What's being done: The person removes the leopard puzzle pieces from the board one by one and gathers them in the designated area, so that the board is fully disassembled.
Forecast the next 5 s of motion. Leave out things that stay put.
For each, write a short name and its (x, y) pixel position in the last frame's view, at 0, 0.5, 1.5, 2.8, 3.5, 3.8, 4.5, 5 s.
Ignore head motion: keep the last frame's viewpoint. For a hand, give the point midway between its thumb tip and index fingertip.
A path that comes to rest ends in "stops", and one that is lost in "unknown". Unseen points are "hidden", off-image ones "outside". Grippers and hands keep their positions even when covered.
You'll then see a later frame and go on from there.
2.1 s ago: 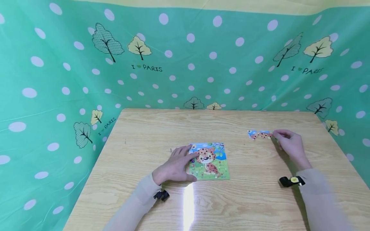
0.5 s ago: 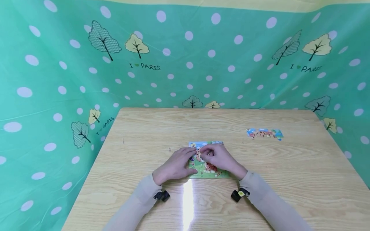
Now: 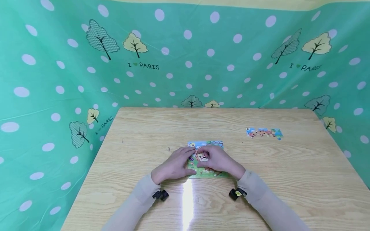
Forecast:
puzzle piece with leopard cheek and flowers: (195, 158) (195, 158) (195, 158) (196, 158) (199, 156) (204, 153) (220, 148) (227, 147)
right hand: (194, 161) (195, 162) (197, 157) (198, 158) (202, 153) (206, 149) (221, 144) (229, 143)

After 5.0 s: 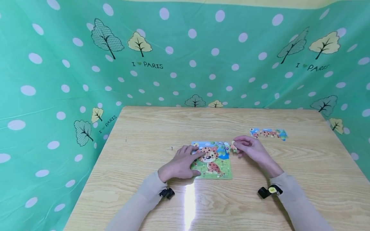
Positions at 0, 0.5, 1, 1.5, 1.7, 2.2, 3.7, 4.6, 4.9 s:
puzzle piece with leopard cheek and flowers: (231, 148) (237, 146) (247, 145) (256, 144) (259, 145) (258, 144) hidden (259, 144) (259, 144)
right hand: (233, 143) (240, 144) (252, 145) (262, 144) (264, 144) (264, 144) (237, 146) (209, 156) (208, 158)

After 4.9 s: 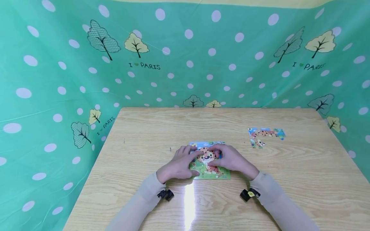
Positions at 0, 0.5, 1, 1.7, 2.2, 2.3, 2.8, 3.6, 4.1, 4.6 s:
puzzle piece with leopard nose: (209, 158) (210, 158) (210, 158) (208, 157) (212, 157) (213, 156) (224, 154) (235, 151) (241, 148) (246, 147)
right hand: (206, 158) (207, 159) (207, 159) (209, 154) (213, 150) (214, 149) (222, 149) (235, 146) (242, 143) (248, 142)

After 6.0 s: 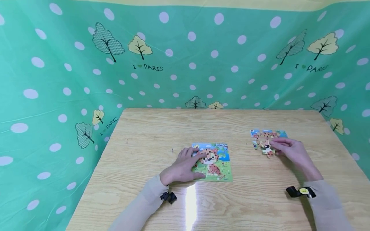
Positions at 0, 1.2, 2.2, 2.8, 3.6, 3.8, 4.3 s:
right hand: (269, 142) (276, 139) (271, 139) (250, 144) (232, 151) (227, 154) (217, 160)

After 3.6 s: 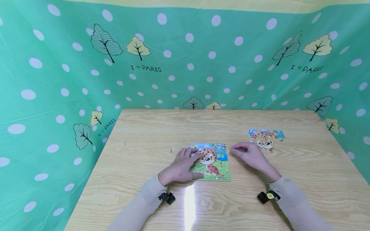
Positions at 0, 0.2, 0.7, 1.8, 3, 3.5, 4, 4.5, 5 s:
puzzle piece with sky and grass: (222, 160) (222, 160) (222, 160) (221, 160) (221, 159) (220, 159) (221, 159) (222, 157) (233, 151)
right hand: (230, 151) (225, 154) (215, 160) (213, 163) (219, 159) (218, 160) (219, 159) (223, 155) (234, 148)

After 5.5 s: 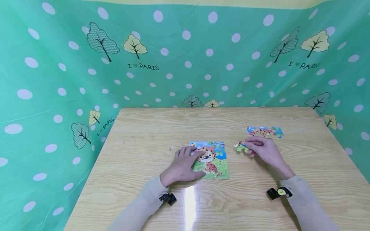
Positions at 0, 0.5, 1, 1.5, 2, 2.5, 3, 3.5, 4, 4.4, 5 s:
puzzle piece with sky and grass: (242, 148) (252, 144) (263, 142) (273, 142) (279, 143) stops
right hand: (245, 143) (256, 139) (268, 137) (277, 137) (287, 138) (289, 137) (287, 138) (286, 137) (272, 137) (259, 140) (241, 145)

